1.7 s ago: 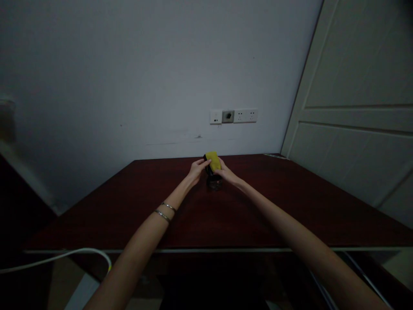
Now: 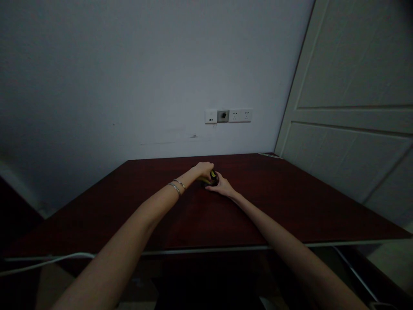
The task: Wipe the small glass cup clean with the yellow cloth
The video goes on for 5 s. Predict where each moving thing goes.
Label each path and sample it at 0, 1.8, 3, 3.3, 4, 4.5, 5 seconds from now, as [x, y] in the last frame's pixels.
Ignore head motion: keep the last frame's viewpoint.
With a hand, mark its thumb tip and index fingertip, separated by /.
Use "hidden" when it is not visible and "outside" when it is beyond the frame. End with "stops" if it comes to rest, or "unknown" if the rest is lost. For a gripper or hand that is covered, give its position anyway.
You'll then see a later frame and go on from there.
yellow and dark gray cloth: [210, 177] [219, 164] [208, 173] [208, 177] [210, 179] [209, 180] [214, 180]
right hand: [208, 188]/[214, 171] [218, 161]/[217, 158] [210, 174]/[208, 171] [210, 176]/[207, 174] [211, 180]/[209, 183] [210, 182]/[211, 181] [205, 182]/[208, 181]

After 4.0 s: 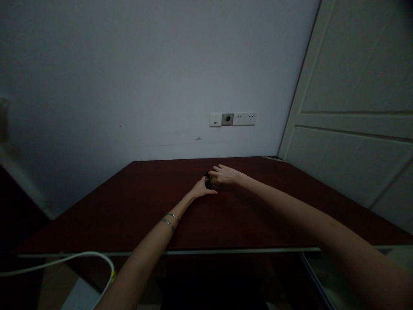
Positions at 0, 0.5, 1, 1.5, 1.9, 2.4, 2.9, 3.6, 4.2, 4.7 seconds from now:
yellow and dark gray cloth: [215, 181] [214, 182] [219, 182] [222, 172] [228, 163] [221, 161] [206, 165] [215, 180] [209, 179] [210, 177]
left hand: [217, 193]/[211, 176] [216, 192]/[210, 177] [216, 193]/[209, 177] [215, 193]/[208, 174] [215, 190]/[206, 172] [214, 160]/[216, 160] [207, 165]/[211, 162] [214, 180]/[216, 177] [217, 177]/[216, 173] [218, 177]/[212, 172]
right hand: [217, 182]/[214, 185] [216, 184]/[216, 183] [210, 183]/[213, 183] [225, 176]/[214, 173] [228, 167]/[227, 155] [218, 165]/[220, 163] [218, 186]/[220, 169] [212, 191]/[219, 172] [212, 191]/[216, 177] [212, 193]/[215, 175]

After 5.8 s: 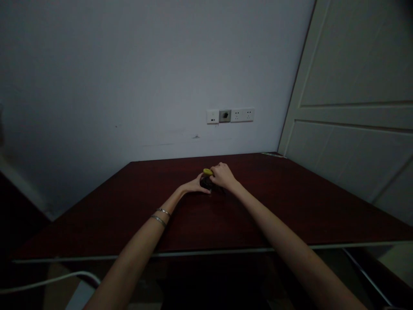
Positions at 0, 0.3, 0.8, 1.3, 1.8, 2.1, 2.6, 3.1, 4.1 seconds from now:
yellow and dark gray cloth: [210, 174] [207, 179] [208, 180] [214, 172] [205, 177] [208, 176] [215, 177] [218, 175] hidden
right hand: [212, 176]/[211, 173] [208, 182]/[210, 180] [207, 179]/[210, 185] [217, 168]/[214, 173] [209, 179]/[202, 175] [210, 178]/[204, 177] [219, 179]/[212, 175] [223, 178]/[217, 170] unknown

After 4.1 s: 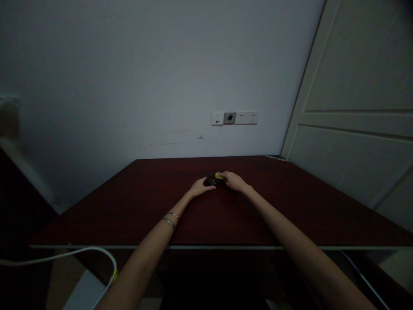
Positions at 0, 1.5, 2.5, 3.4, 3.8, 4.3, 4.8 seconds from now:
yellow and dark gray cloth: hidden [215, 171] [209, 176] [206, 181] [205, 180] [212, 163] [220, 163]
left hand: [214, 189]/[212, 180] [212, 168]/[212, 166] [207, 177]/[214, 176] [207, 182]/[208, 182] [209, 177]/[211, 176] [214, 159]/[214, 158] [218, 158]/[216, 149]

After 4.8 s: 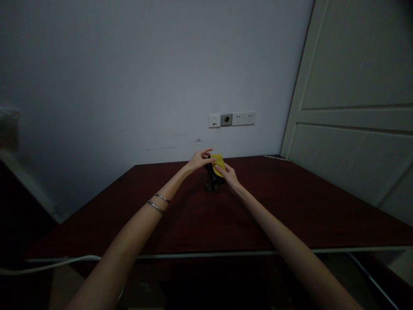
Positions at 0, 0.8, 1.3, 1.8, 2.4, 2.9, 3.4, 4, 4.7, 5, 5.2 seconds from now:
yellow and dark gray cloth: [217, 166] [210, 178] [213, 178] [213, 181] [214, 183] [206, 184] [217, 177] [213, 177] [203, 175] [206, 182] [207, 183]
left hand: [215, 161]/[212, 152] [214, 193]/[211, 183] stops
right hand: [216, 166]/[215, 163] [216, 179]/[206, 177] [220, 180]/[211, 177] unknown

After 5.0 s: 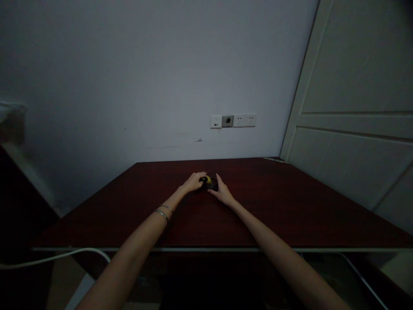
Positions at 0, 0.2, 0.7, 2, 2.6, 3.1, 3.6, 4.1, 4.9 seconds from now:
yellow and dark gray cloth: [206, 181] [206, 182] [208, 183] [221, 175] [224, 176] [229, 173] [232, 173] [218, 173] [210, 174]
small glass cup: [213, 184] [213, 185] [213, 184] [211, 185] [210, 182] [211, 183] [209, 179] [206, 179] [205, 183]
left hand: [201, 182]/[209, 177] [201, 184]/[211, 181] [203, 185]/[210, 185] [212, 165]/[212, 166] [214, 188]/[210, 178] [216, 192]/[212, 181] [216, 185]/[211, 178] [213, 186]/[211, 175] [213, 190]/[207, 175]
right hand: [209, 191]/[216, 173] [209, 191]/[216, 173] [209, 191]/[216, 173] [220, 175]/[219, 172] [223, 176]/[222, 173] [229, 173]/[229, 171] [233, 171]/[231, 168] [219, 172]/[217, 161] [206, 174]/[204, 170]

